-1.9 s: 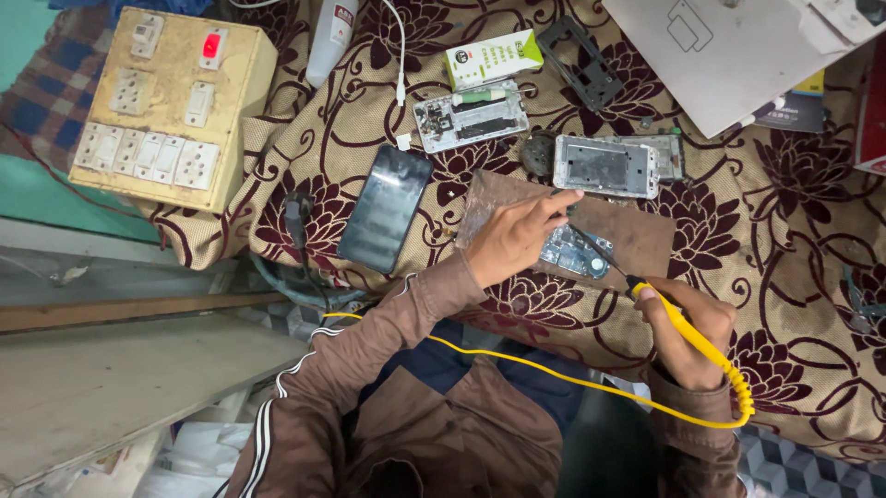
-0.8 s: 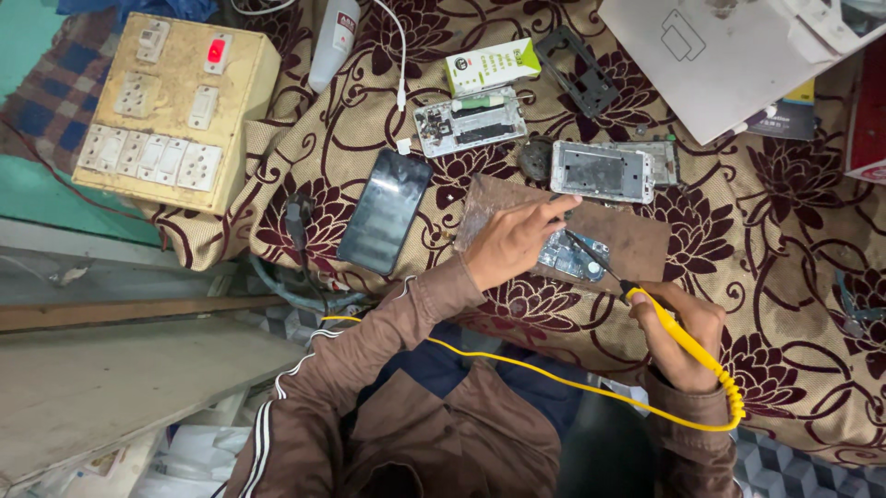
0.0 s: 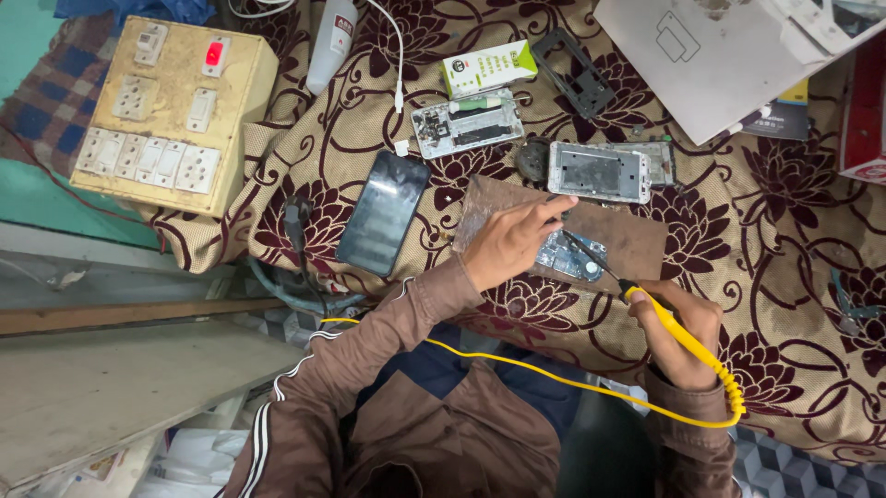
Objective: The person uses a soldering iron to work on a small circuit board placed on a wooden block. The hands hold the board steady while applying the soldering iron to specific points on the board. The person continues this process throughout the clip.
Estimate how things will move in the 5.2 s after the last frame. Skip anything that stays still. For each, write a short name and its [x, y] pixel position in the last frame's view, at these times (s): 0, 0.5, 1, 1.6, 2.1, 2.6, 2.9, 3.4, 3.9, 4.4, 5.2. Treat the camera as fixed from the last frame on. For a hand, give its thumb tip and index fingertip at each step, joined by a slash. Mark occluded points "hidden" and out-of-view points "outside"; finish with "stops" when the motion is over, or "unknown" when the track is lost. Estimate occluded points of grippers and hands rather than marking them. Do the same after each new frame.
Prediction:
yellow soldering iron: [641, 299] [640, 297] [629, 283] [637, 294] [642, 297] [654, 300] [649, 305] [646, 305] [646, 302] [648, 302] [646, 313]
right hand: [640, 297]/[635, 293] [642, 295]/[631, 294] [626, 283]/[629, 270] [633, 296]/[635, 285] [638, 300]/[637, 288] [644, 313]/[643, 295] [650, 305]/[645, 296] [638, 338]/[643, 305] [639, 321]/[640, 298] [645, 308]/[643, 302] [641, 314]/[639, 310]

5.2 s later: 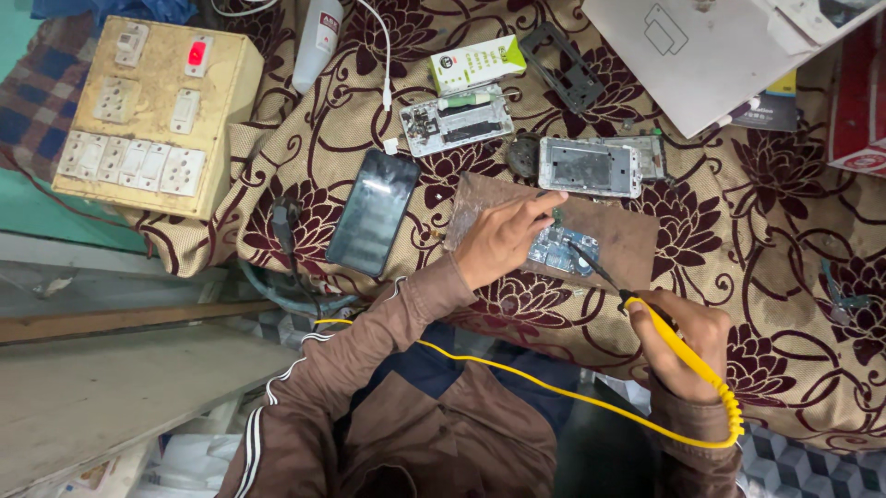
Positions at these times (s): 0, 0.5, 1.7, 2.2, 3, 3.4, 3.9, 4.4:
left hand: [545, 224]/[558, 193] [540, 220]/[557, 194] [541, 222]/[553, 190] [542, 224]/[558, 195] [538, 217]/[557, 187] [541, 218]/[560, 189] [555, 223]/[569, 196] [552, 225]/[575, 197]
right hand: [635, 308]/[633, 305] [654, 299]/[641, 301] [646, 299]/[641, 298] [639, 301]/[639, 297] [641, 293]/[636, 290] [637, 295]/[633, 290] [638, 296]/[634, 295] [623, 310]/[624, 290]

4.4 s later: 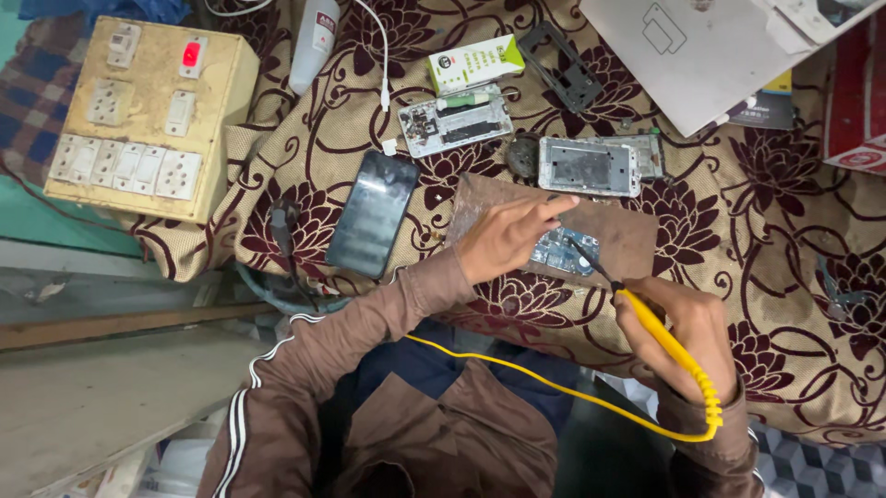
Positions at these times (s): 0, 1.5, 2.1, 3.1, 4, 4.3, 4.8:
yellow soldering iron: [627, 297] [645, 289] stops
right hand: [623, 309]/[623, 289] [637, 291]/[643, 284] [637, 289]/[636, 287] [645, 288]/[642, 290] [642, 294]/[639, 293] [644, 287]/[641, 295] [636, 302]/[632, 292]

